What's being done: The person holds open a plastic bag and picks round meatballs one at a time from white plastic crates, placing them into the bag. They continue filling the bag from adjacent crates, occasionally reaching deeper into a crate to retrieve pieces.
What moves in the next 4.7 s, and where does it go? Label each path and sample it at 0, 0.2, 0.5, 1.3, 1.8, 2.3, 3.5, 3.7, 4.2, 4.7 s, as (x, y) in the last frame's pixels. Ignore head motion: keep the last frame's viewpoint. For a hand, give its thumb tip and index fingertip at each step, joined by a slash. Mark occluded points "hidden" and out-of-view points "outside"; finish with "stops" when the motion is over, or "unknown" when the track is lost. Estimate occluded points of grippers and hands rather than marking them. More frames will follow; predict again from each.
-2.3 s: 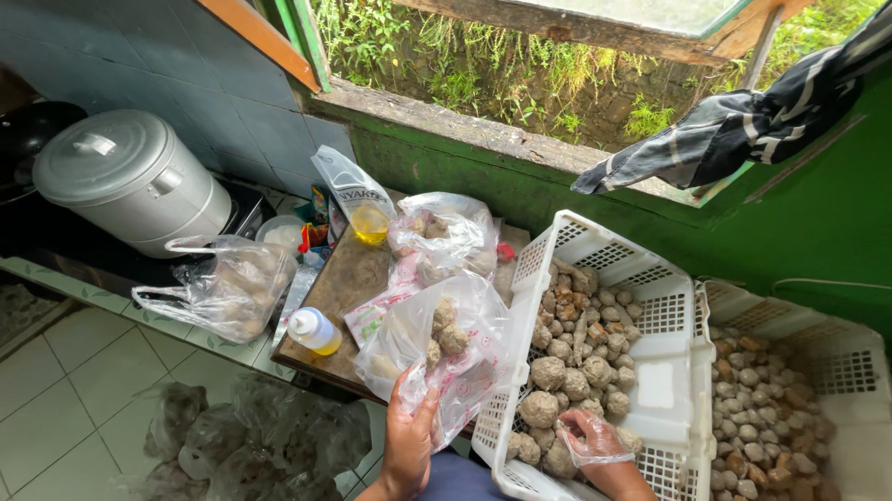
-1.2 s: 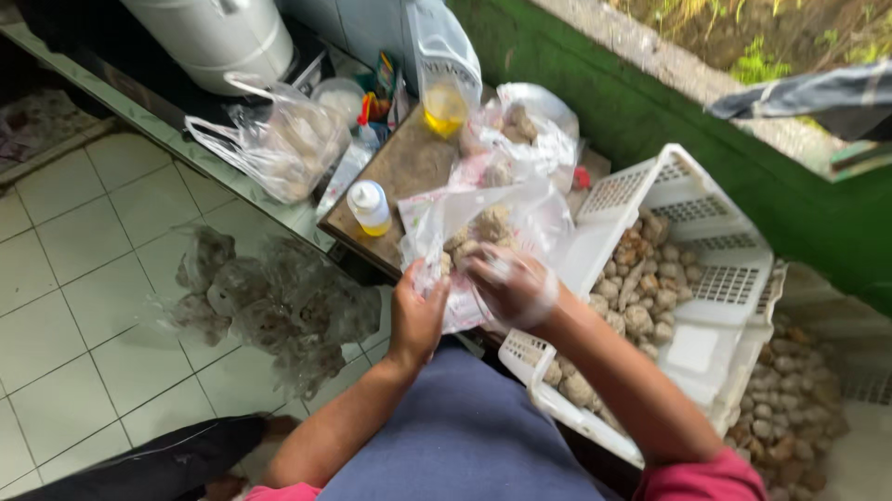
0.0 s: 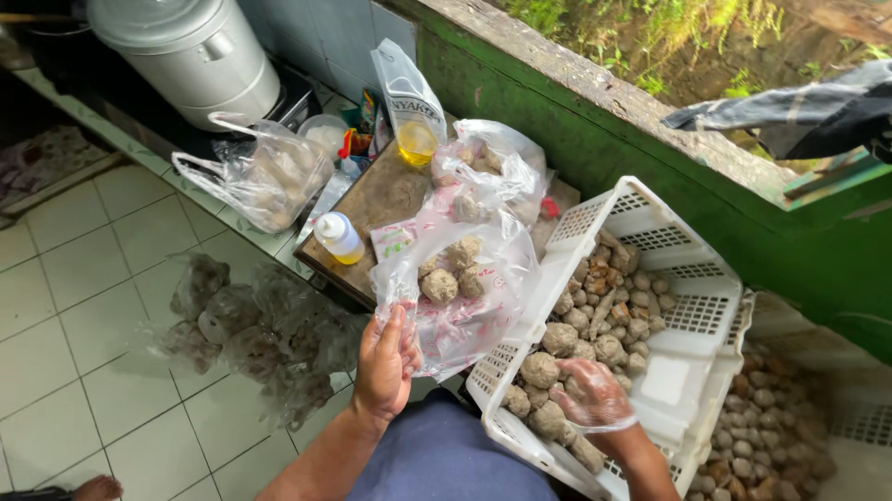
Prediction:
clear plastic bag with red print: (457, 292) (451, 294) (441, 295) (445, 284) (447, 290) (442, 296) (452, 296) (452, 298) (452, 304) (442, 303)
round grey meatball: (439, 285) (431, 284) (421, 293) (430, 287) (431, 290) (429, 293) (433, 296) stops
left hand: (396, 310)/(412, 307) (391, 312)/(406, 312) (376, 309)/(394, 310) (375, 288)/(394, 291) (373, 300)/(393, 302) (369, 308)/(389, 310) (388, 312)/(406, 315) (389, 317)/(407, 320) (393, 319)/(412, 321) (376, 320)/(401, 307)
right hand: (553, 393)/(558, 359) (641, 344)/(704, 314) (587, 389)/(687, 429) (638, 419)/(803, 460) outside/(873, 446) (692, 314)/(736, 285) (756, 419)/(874, 382) (782, 370)/(818, 368) (659, 462)/(737, 414) (460, 329)/(451, 302)

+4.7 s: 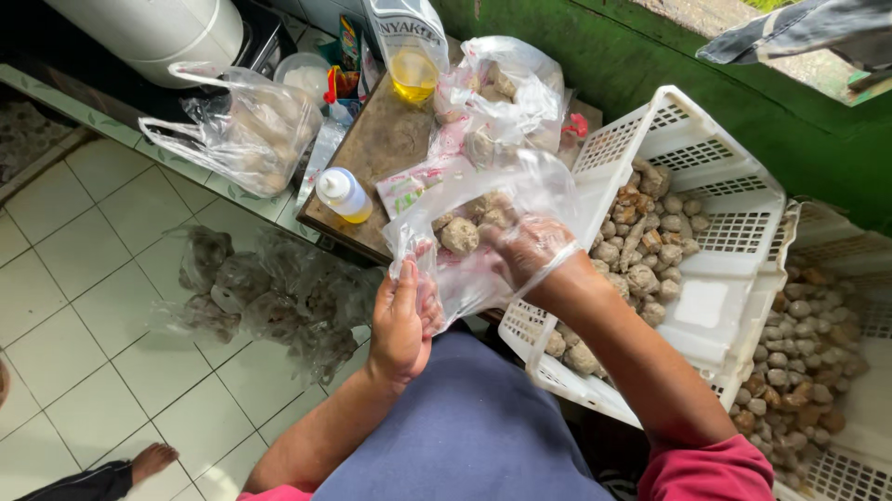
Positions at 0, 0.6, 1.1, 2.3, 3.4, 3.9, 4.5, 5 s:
left hand: (405, 263)/(428, 247) (407, 273)/(432, 251) (414, 277)/(436, 254) (423, 270)/(444, 248) (454, 289)/(465, 279) (469, 292)/(480, 270) (455, 277)/(469, 279) (406, 266)/(427, 240)
right hand: (495, 262)/(483, 234) (565, 330)/(559, 311) (547, 318)/(542, 295) (549, 317)/(543, 286) (549, 321)/(535, 292) (554, 321)/(543, 289) (544, 314)/(535, 283) (640, 289)/(631, 241)

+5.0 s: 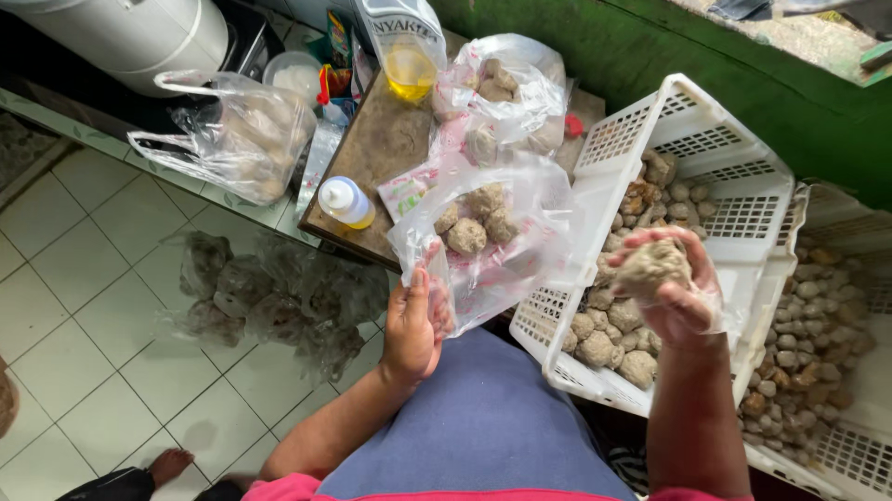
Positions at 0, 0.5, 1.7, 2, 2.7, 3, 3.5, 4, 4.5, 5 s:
clear plastic bag with red print: (485, 239) (468, 247) (477, 238) (478, 241) (479, 239) (475, 243) (474, 251) stops
round grey meatball: (652, 269) hidden hidden hidden hidden hidden (476, 275) hidden hidden hidden
left hand: (419, 273)/(438, 244) (417, 288)/(437, 257) (466, 299)/(483, 272) (470, 300)/(489, 274) (470, 293)/(490, 284) (403, 279)/(423, 250) (403, 290)/(423, 256) (424, 296)/(445, 271) (445, 312)/(460, 326) (444, 314)/(466, 301)
right hand: (661, 287)/(650, 239) (462, 296)/(448, 262) (472, 297)/(465, 279) (473, 295)/(466, 275) (472, 291)/(462, 265) (478, 277)/(477, 256) (466, 298)/(460, 265) (482, 304)/(465, 279) (469, 327)/(459, 316) (473, 329)/(460, 313)

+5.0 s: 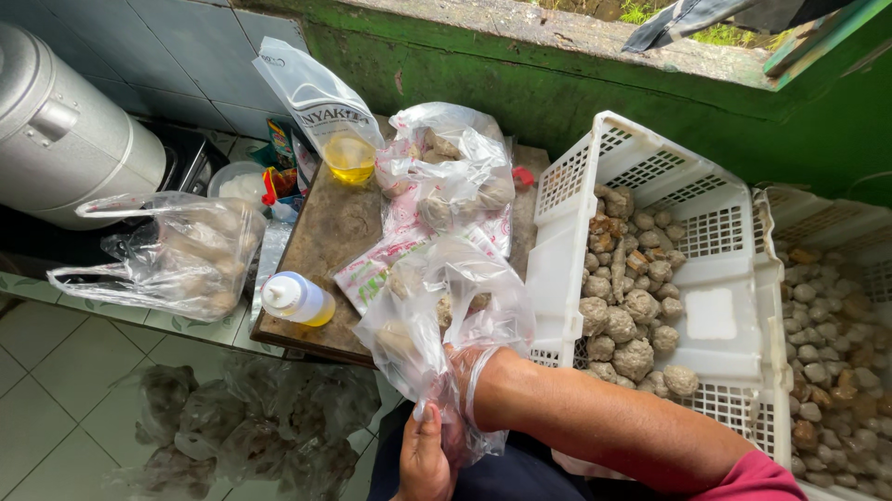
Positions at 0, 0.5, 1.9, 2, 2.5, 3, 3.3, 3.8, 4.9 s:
left hand: (429, 405)/(452, 383) (411, 412)/(438, 377) (365, 375)/(384, 331) (375, 375)/(392, 333) (364, 367)/(393, 370) (405, 379)/(391, 336) (379, 371)/(390, 331) (364, 383)/(383, 338) (384, 402)/(381, 356)
right hand: (466, 414)/(449, 399) (463, 404)/(442, 385) (451, 370)/(435, 355) (450, 367)/(430, 348) (443, 351)/(424, 331) (455, 291)/(437, 262) (498, 315)/(487, 287) (428, 276)/(420, 265) (595, 348)/(581, 317)

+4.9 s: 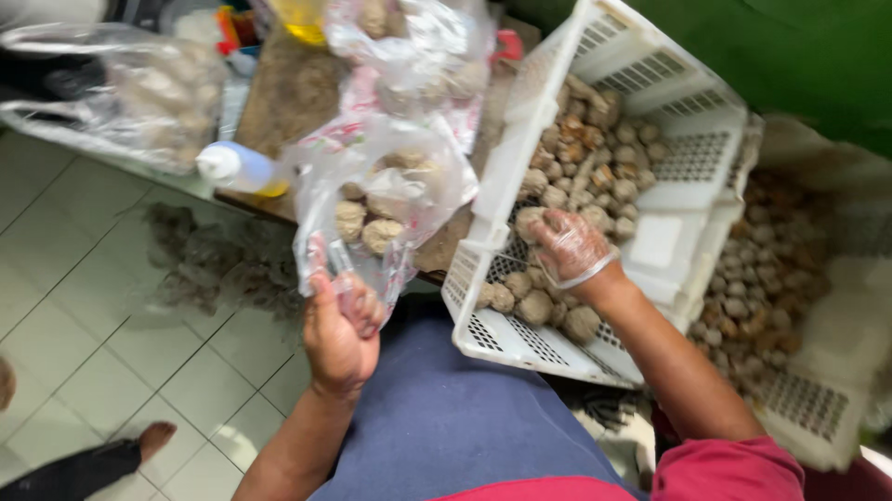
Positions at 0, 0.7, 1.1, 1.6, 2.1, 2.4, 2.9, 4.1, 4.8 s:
clear plastic bag with red print: (379, 202) (386, 219) (380, 213) (379, 214) (379, 213) (380, 215) (376, 209) (364, 185) (368, 189)
round grey meatball: (386, 202) (372, 200) (372, 200) (368, 203) (369, 201) (370, 201) (369, 204) hidden hidden
round grey meatball: (382, 237) (370, 238) (368, 239) (365, 239) (365, 237) (366, 237) (363, 239) hidden hidden
round grey meatball: (532, 223) (538, 274) (419, 181) (446, 181) (441, 184) (446, 177) (401, 174) hidden hidden
round grey meatball: hidden hidden hidden hidden hidden hidden hidden (535, 247) (371, 202)
left hand: (314, 278)/(322, 235) (331, 261)/(352, 243) (319, 257)/(348, 261) (316, 262)/(344, 268) (307, 264)/(341, 267) (311, 267)/(343, 263) (299, 255)/(323, 209) (292, 257)/(311, 209) (293, 258)/(305, 211)
right hand: (540, 255)/(532, 224) (565, 285)/(530, 245) (395, 164)/(401, 154) (432, 166)/(438, 150) (431, 168)/(440, 146) (430, 164)/(435, 147) (423, 171)/(419, 148) (518, 229)/(538, 210) (357, 197)/(362, 175)

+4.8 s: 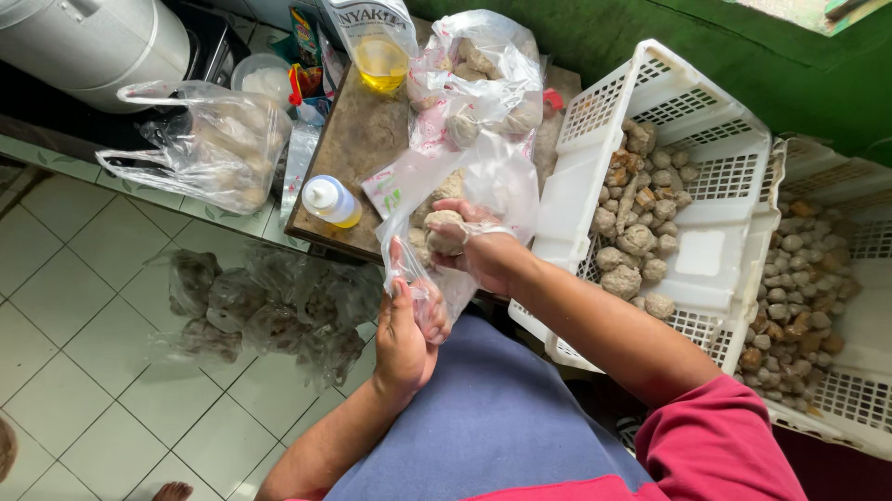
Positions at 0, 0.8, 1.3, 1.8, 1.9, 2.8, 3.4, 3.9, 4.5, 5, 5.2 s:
clear plastic bag with red print: (457, 216) (455, 216) (458, 219) (468, 213) (464, 216) (460, 230) (464, 237) (462, 234) (446, 238) (450, 238) (457, 236)
round grey meatball: hidden (437, 249) (432, 250) (456, 258) (452, 257) (426, 249) (416, 250) (427, 253) stops
round grey meatball: hidden (630, 244) (646, 233) (466, 209) hidden hidden hidden hidden hidden hidden hidden
round grey meatball: hidden hidden hidden hidden hidden hidden (623, 247) (484, 203) hidden hidden hidden
left hand: (394, 281)/(394, 240) (385, 276)/(381, 235) (391, 276)/(388, 235) (408, 273)/(408, 230) (412, 271)/(414, 227) (371, 270)/(370, 233) (388, 273)/(392, 231) (387, 267)/(396, 226) (368, 273)/(368, 233) (371, 275)/(372, 235) (381, 273)/(389, 233)
right hand: (436, 226)/(432, 207) (619, 259)/(639, 235) (657, 222)/(634, 204) (449, 215)/(447, 194) (483, 227)/(483, 199) (564, 228)/(567, 197) (641, 262)/(603, 220) (490, 250)/(475, 220) (623, 250)/(621, 233) (583, 282)/(603, 255) (599, 274)/(604, 251)

